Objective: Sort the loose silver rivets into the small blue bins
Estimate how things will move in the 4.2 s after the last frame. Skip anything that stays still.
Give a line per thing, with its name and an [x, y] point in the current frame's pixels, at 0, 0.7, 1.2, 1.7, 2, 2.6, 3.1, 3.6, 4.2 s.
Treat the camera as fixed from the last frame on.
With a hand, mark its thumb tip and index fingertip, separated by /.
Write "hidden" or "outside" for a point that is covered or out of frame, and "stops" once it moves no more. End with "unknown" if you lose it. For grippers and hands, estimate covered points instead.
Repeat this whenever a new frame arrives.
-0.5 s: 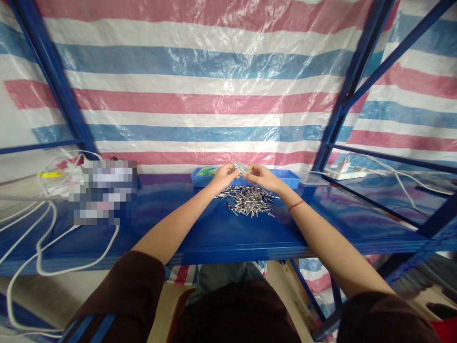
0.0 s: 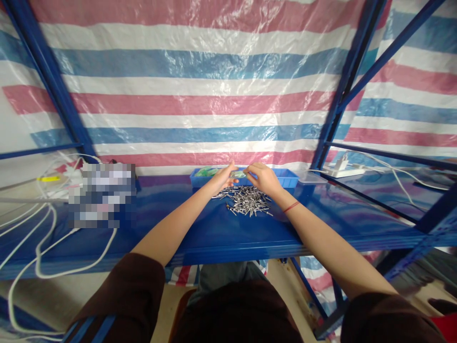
small clear and green plastic bag: [239, 175] [242, 173] [200, 158] [211, 171] [211, 173] hidden hidden hidden [210, 172]
left hand: [237, 163]/[241, 170] [243, 178]/[246, 176] [200, 159]/[200, 155] [211, 171]/[212, 167] [215, 174]/[213, 171] [223, 176]/[222, 176] [225, 177]/[223, 178] [228, 169]/[229, 163] [231, 214]/[233, 191]
right hand: [247, 175]/[244, 176] [247, 172]/[248, 169] [247, 170]/[249, 163] [244, 174]/[244, 167] [243, 176]/[243, 169] [243, 177]/[242, 170] [241, 179]/[240, 173] [245, 173]/[243, 171] [255, 217]/[247, 187]

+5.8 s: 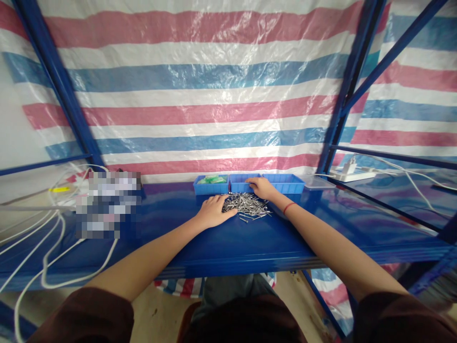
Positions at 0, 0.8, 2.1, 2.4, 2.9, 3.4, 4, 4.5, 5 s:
silver rivet: hidden hidden hidden hidden [245, 200] [236, 194] [233, 189] [253, 172] hidden
left hand: [237, 210]/[229, 197] [233, 205]/[235, 195] [235, 209]/[238, 204] [234, 208]/[238, 202] [251, 225]/[248, 228] [234, 195]/[234, 192] [229, 191]/[231, 189] [240, 207]/[235, 211] [235, 217]/[232, 218]
right hand: [251, 185]/[243, 183] [267, 179]/[269, 185] [245, 210]/[240, 209] [246, 218]/[247, 216] [248, 205]/[248, 207] [235, 195]/[238, 197] [234, 193]/[235, 189] [251, 172]/[251, 173] [251, 188]/[249, 191]

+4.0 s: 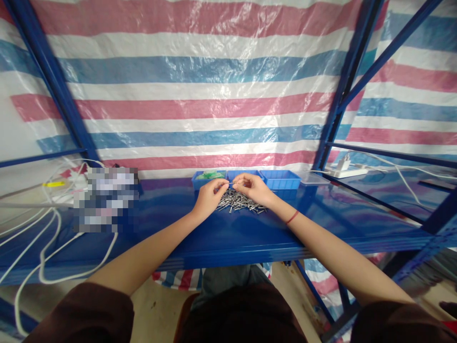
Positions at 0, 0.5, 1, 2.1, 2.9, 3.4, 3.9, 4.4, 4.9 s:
silver rivet: [231, 184] [251, 167] hidden hidden hidden hidden hidden hidden hidden
silver rivet: hidden hidden hidden [238, 181] [238, 179] [251, 169] hidden hidden hidden
left hand: [227, 185]/[229, 184] [238, 201]/[233, 205] [234, 211]/[230, 212] [239, 184]/[239, 183] [236, 181]/[234, 176] [241, 200]/[246, 201] [249, 201]/[249, 201] [245, 193]/[243, 193] [238, 184]/[236, 180]
right hand: [232, 187]/[234, 184] [249, 168]/[249, 169] [249, 183]/[247, 186] [238, 180]/[239, 181] [240, 180]/[237, 182] [250, 171]/[251, 169] [249, 175]/[246, 176] [248, 179]/[244, 182] [240, 189]/[239, 190]

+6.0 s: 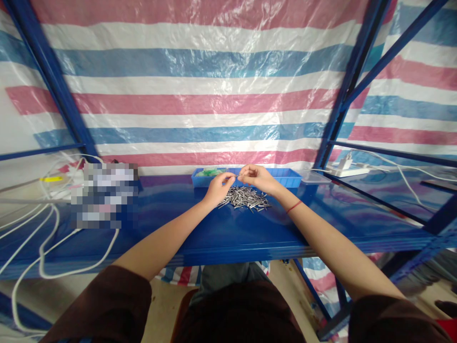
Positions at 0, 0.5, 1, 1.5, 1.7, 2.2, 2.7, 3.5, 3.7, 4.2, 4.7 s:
silver rivet: [239, 175] [251, 165] hidden hidden hidden hidden hidden hidden hidden hidden hidden
silver rivet: hidden hidden hidden hidden hidden [242, 181] [238, 178] [239, 174] [238, 177] [253, 167] hidden
left hand: [234, 179]/[236, 178] [242, 190]/[245, 191] [245, 200]/[244, 203] [247, 199]/[244, 202] [247, 198]/[244, 202] [241, 184]/[241, 186] [239, 179]/[238, 178] [234, 175]/[235, 174] [236, 177]/[238, 181] [248, 198]/[250, 199] [263, 212]/[258, 209]
right hand: [238, 179]/[242, 177] [247, 168]/[249, 166] [244, 175]/[242, 169] [243, 177]/[240, 172] [242, 179]/[239, 172] [244, 178]/[243, 184] [239, 181]/[238, 183] [240, 177]/[242, 174] [239, 178]/[245, 181] [250, 169]/[254, 168] [248, 174]/[245, 170]

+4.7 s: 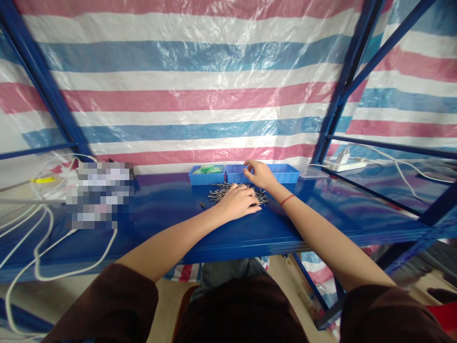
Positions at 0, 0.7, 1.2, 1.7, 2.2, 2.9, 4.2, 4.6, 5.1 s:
silver rivet: hidden [244, 176] [236, 175] [237, 174] [251, 164] hidden hidden hidden hidden
left hand: [261, 209]/[256, 206] [241, 180]/[243, 184] [236, 176]/[239, 179] [235, 176]/[234, 175] [247, 195]/[247, 195] [249, 202]/[250, 202] [234, 182]/[236, 178] stops
right hand: [245, 170]/[243, 167] [248, 171]/[245, 170] [235, 174]/[236, 176] [239, 174]/[236, 175] [249, 164]/[251, 166] [244, 172]/[241, 170] [242, 184]/[241, 185] [238, 179]/[237, 176] [235, 176]/[234, 177]

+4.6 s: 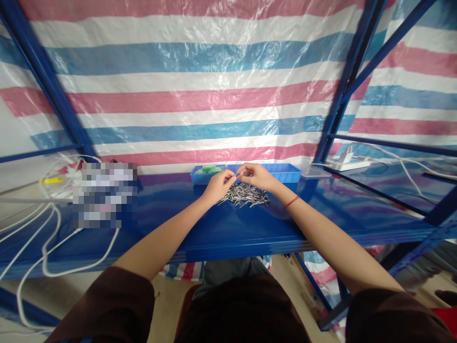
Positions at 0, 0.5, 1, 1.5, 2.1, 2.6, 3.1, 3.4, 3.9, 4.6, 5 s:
silver rivet: [236, 175] [235, 176] [237, 174] [249, 166] hidden hidden hidden hidden hidden hidden hidden
silver rivet: hidden hidden hidden hidden hidden hidden hidden [238, 176] [235, 173] [236, 170] [250, 164]
left hand: [235, 179]/[236, 178] [237, 179]/[235, 179] [236, 176]/[233, 175] [245, 194]/[246, 197] [253, 202]/[254, 202] [253, 200]/[250, 202] [248, 193]/[247, 193] [233, 178]/[236, 180] [235, 177]/[235, 175] [234, 173]/[230, 166] [245, 196]/[247, 197]
right hand: [239, 178]/[238, 176] [236, 176]/[235, 176] [240, 175]/[237, 176] [248, 167]/[249, 166] [242, 174]/[240, 170] [241, 176]/[238, 172] [244, 174]/[242, 171] [245, 176]/[239, 177] [235, 172]/[236, 175] [239, 169]/[236, 172] [249, 164]/[250, 166]

